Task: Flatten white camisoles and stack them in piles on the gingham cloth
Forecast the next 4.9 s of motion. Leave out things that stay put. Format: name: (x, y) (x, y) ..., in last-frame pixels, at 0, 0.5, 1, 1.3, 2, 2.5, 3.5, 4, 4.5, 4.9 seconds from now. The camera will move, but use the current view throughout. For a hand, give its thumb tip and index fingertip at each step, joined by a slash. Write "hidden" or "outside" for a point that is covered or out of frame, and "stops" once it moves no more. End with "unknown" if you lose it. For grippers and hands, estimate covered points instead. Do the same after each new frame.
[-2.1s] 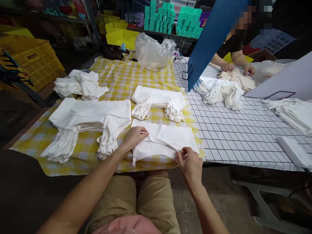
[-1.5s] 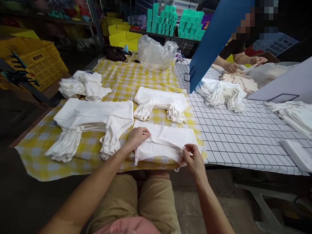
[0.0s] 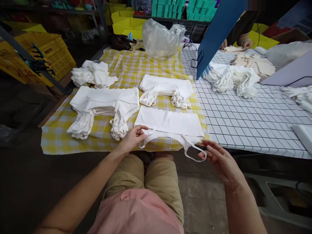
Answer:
white camisole: (169, 126) (173, 129) (174, 124) (171, 124) (174, 123) (199, 74) (182, 119) (198, 62) (126, 25) hidden
left hand: (149, 135)/(149, 130) (147, 134)/(148, 130) (143, 122)/(142, 118) (144, 112)/(138, 110) (144, 109)/(146, 110) (144, 71)/(144, 76) (139, 112)/(146, 112) (131, 36)/(137, 54) (77, 16)/(89, 36) outside/(10, 35)
right hand: (207, 146)/(203, 141) (223, 152)/(215, 144) (206, 131)/(203, 131) (193, 118)/(196, 119) (198, 115)/(198, 119) (235, 89)/(233, 92) (224, 127)/(220, 123) (278, 45)/(267, 51) outside/(211, 27) outside/(141, 28)

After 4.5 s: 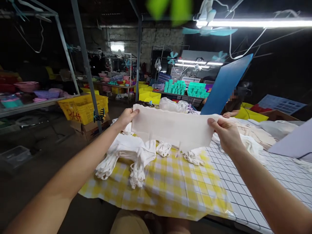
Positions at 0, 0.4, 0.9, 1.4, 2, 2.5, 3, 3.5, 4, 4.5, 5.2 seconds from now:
white camisole: (173, 127) (139, 126) (133, 146) (133, 144) (133, 143) (130, 143) stops
left hand: (142, 109)/(141, 114) (109, 107)/(109, 111) (116, 134)/(115, 137) (116, 132)/(114, 135) (123, 142)/(125, 141) (147, 134)/(147, 132) (162, 133)/(161, 131) (162, 132)/(160, 132) (162, 130)/(164, 131) (164, 131)/(163, 131) (165, 128)/(164, 127)
right hand: (208, 119)/(206, 123) (173, 116)/(173, 121) (154, 142)/(154, 147) (153, 140)/(154, 143) (144, 147)/(143, 146) (193, 142)/(195, 139) (197, 142)/(197, 142) (196, 142)/(195, 142) (197, 142)/(196, 144) (197, 142)/(196, 144) (197, 140)/(195, 141)

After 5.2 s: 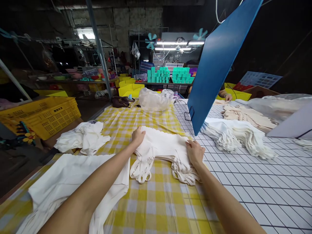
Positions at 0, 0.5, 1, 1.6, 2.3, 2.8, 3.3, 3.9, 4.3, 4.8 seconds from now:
white camisole: (165, 144) (190, 155) outside outside outside outside outside (199, 213) outside outside
left hand: (144, 132)/(143, 130) (138, 125)/(136, 122) (131, 190)/(133, 188) (130, 188)/(132, 194) (132, 187)/(134, 186) (134, 189)/(135, 184) (133, 189)/(135, 187) (127, 142)/(128, 148) outside outside
right hand: (188, 142)/(185, 142) (242, 140)/(233, 139) (222, 220)/(226, 223) (207, 204)/(212, 209) (211, 205)/(217, 215) (212, 204)/(212, 206) (211, 205)/(213, 211) (282, 170)/(289, 178) outside outside

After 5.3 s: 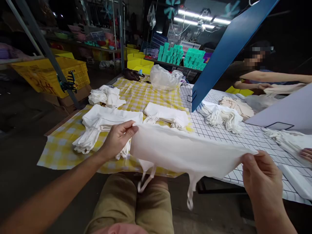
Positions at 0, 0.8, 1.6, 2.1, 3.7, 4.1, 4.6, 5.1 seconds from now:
white camisole: (184, 153) (168, 146) (167, 146) (168, 146) (166, 146) (166, 145) stops
left hand: (138, 127)/(137, 133) (144, 131)/(148, 125) (149, 152)/(155, 147) (149, 151)/(154, 148) (142, 186)/(144, 187) (159, 173)/(165, 165) (181, 173)/(183, 158) (175, 176)/(184, 157)
right hand: (243, 153)/(244, 152) (192, 142)/(193, 140) (147, 176)/(144, 181) (162, 182)/(165, 176) unknown

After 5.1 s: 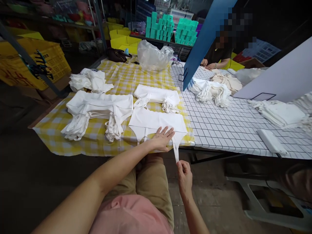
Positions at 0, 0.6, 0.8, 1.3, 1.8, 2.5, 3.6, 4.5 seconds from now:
white camisole: (158, 122) (161, 124) (160, 123) (161, 124) (163, 127) (167, 129) (162, 131) (168, 122)
left hand: (168, 149)/(175, 133) (139, 125)/(141, 116) (136, 128)/(138, 121) (134, 114)/(136, 114) (140, 119)/(140, 108) (143, 115)/(142, 117) (131, 137)/(138, 136) (137, 104)/(137, 109)
right hand: (179, 162)/(177, 164) (187, 144)/(188, 138) (179, 138)/(179, 132) (182, 119)/(183, 118) unknown

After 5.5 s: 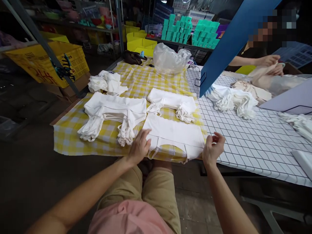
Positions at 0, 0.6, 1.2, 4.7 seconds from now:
white camisole: (175, 135) (173, 134) (173, 133) (182, 127)
left hand: (150, 140)/(153, 131) (153, 167)/(155, 169) (152, 178)/(156, 179) (149, 105)/(146, 101)
right hand: (210, 136)/(213, 133) (182, 166)/(181, 168) (187, 179)/(184, 181) (241, 128)/(241, 124)

